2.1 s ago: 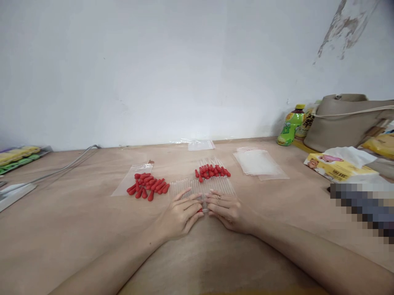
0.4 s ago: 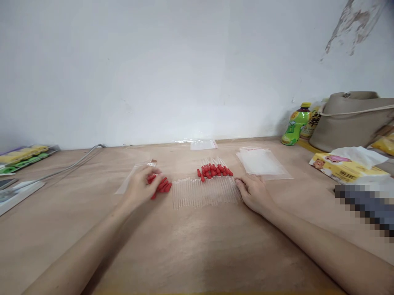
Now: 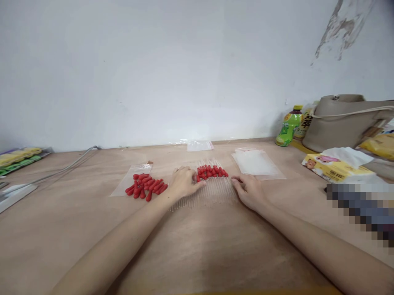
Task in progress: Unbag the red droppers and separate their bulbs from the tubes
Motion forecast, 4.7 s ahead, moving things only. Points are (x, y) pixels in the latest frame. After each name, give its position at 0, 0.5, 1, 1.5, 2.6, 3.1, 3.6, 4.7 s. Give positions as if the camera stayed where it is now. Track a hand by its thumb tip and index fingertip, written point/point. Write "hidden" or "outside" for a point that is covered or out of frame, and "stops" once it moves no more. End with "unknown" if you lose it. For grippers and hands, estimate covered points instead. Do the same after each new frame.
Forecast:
red rubber dropper bulb: (189, 174) (183, 174) (188, 201) (191, 205) (191, 210) (128, 176) hidden hidden
clear dropper tube: hidden (193, 168) (208, 197) (209, 204) (206, 209) (225, 188) (222, 189) hidden
left hand: (205, 182)/(195, 182) (190, 170)/(186, 179) (184, 205)/(183, 202) (196, 215)/(197, 198) (193, 211)/(198, 209) (141, 174)/(139, 170) unknown
right hand: (235, 180)/(231, 181) (234, 180)/(231, 180) (219, 200)/(214, 184) (208, 207)/(202, 204) (209, 212)/(203, 210) (223, 189)/(217, 184) (223, 186)/(219, 186) (225, 183)/(222, 182)

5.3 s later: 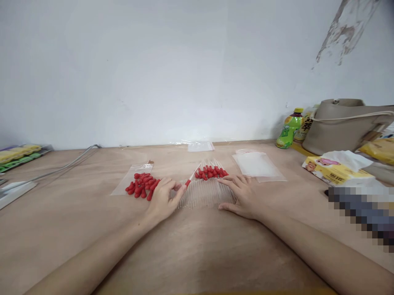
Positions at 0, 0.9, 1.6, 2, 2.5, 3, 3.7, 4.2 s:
red rubber dropper bulb: (187, 184) (191, 207) (193, 211) (192, 214) (191, 217) (135, 169) (130, 179) (131, 181)
clear dropper tube: (195, 171) (209, 206) (209, 210) (209, 214) (209, 217) (231, 184) (223, 190) (221, 193)
left hand: (184, 186)/(181, 193) (194, 213)/(197, 200) (196, 214)/(200, 210) (194, 215)/(199, 213) (194, 220)/(197, 217) (138, 175)/(139, 168) (134, 177)/(131, 177) (130, 175)/(130, 175)
right hand: (220, 206)/(218, 181) (208, 209)/(205, 206) (206, 212)/(202, 212) (207, 215)/(203, 213) (212, 219)/(204, 215) (229, 184)/(224, 181) (224, 185)/(221, 184) (216, 193)/(219, 186)

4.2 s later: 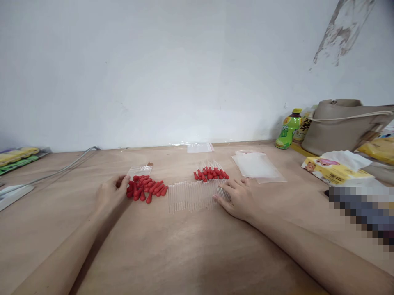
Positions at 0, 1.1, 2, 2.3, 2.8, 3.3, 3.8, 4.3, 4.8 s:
red rubber dropper bulb: (196, 176) (198, 173) (190, 200) (196, 203) (197, 208) (197, 213) (195, 213) (172, 184) (127, 172)
clear dropper tube: hidden hidden (208, 195) (214, 203) (212, 209) (213, 213) (211, 213) (224, 184) (219, 188)
left hand: (129, 177)/(129, 177) (203, 170)/(196, 176) (186, 203)/(184, 203) (191, 206)/(190, 205) (199, 210)/(204, 206) (198, 215)/(202, 213) (196, 215)/(200, 215) (169, 189)/(174, 182) (130, 174)/(124, 170)
right hand: (216, 195)/(218, 187) (227, 187)/(223, 187) (218, 204)/(214, 184) (211, 205)/(207, 199) (207, 210)/(202, 207) (208, 215)/(204, 216) (211, 217)/(205, 213) (223, 185)/(217, 181) (219, 186)/(215, 186)

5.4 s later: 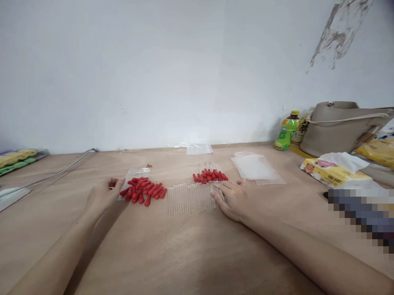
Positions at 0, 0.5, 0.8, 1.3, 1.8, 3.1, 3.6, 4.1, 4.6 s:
red rubber dropper bulb: (195, 178) (195, 178) (194, 178) (189, 178) (188, 206) (193, 213) (192, 217) (175, 197) hidden
clear dropper tube: hidden hidden hidden (192, 169) (204, 204) (208, 212) (208, 216) (220, 194) (220, 193)
left hand: (125, 180)/(121, 184) (188, 177)/(183, 181) (193, 174)/(188, 176) (188, 173)/(186, 182) (185, 206)/(187, 204) (196, 215)/(201, 212) (194, 219)/(198, 217) (173, 198)/(176, 193) unknown
right hand: (213, 192)/(213, 187) (220, 193)/(219, 192) (215, 202)/(212, 193) (218, 196)/(215, 189) (206, 214)/(203, 201) (207, 214)/(200, 211) (210, 218)/(203, 214) (220, 197)/(214, 191) (221, 188)/(218, 189)

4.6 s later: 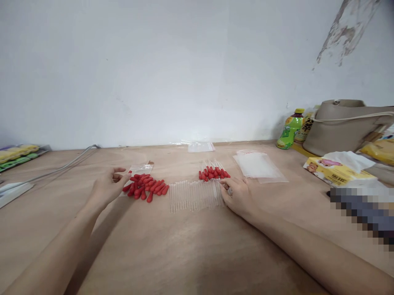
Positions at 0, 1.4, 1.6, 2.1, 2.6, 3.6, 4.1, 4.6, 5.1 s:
red rubber dropper bulb: (200, 175) (200, 175) (202, 174) (187, 188) (193, 204) (196, 209) (196, 213) (195, 214) (192, 215)
clear dropper tube: hidden hidden hidden (202, 177) (212, 201) (211, 209) (212, 213) stops
right hand: (223, 185)/(220, 186) (220, 189)/(219, 193) (219, 189)/(218, 193) (219, 191)/(217, 175) (212, 204)/(207, 195) (206, 211)/(202, 207) (208, 215)/(202, 212) (212, 217)/(203, 211) (220, 214)/(209, 209)

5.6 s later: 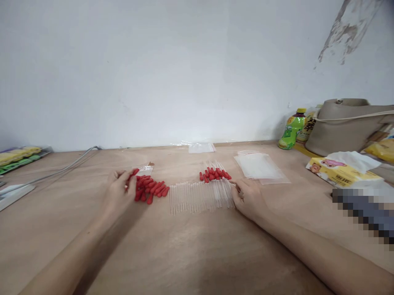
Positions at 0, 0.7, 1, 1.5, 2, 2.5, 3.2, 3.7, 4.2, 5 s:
red rubber dropper bulb: (134, 172) (127, 187) (126, 190) hidden hidden hidden hidden hidden hidden hidden
clear dropper tube: (235, 185) (225, 195) (223, 196) hidden hidden hidden hidden hidden hidden hidden
red rubber dropper bulb: (201, 177) (201, 177) (201, 177) (201, 175) (189, 172) (191, 206) (197, 212) (198, 217) (196, 219) (158, 179)
clear dropper tube: hidden hidden hidden hidden (199, 166) (211, 205) (213, 213) (214, 217) (212, 219) (217, 185)
left hand: (136, 177)/(139, 171) (127, 181)/(125, 182) (126, 177)/(125, 177) (202, 178)/(195, 180) (188, 173)/(186, 176) (184, 207)/(187, 203) (197, 215)/(205, 209) (197, 220)/(205, 215) (196, 222)/(202, 219) (156, 185)/(161, 178)
right hand: (233, 187)/(228, 182) (225, 195)/(226, 191) (225, 194)/(226, 191) (223, 209)/(220, 209) (226, 202)/(222, 200) (216, 213)/(210, 197) (207, 217)/(204, 212) (207, 220)/(203, 219) (210, 223)/(205, 218) (222, 188)/(214, 184)

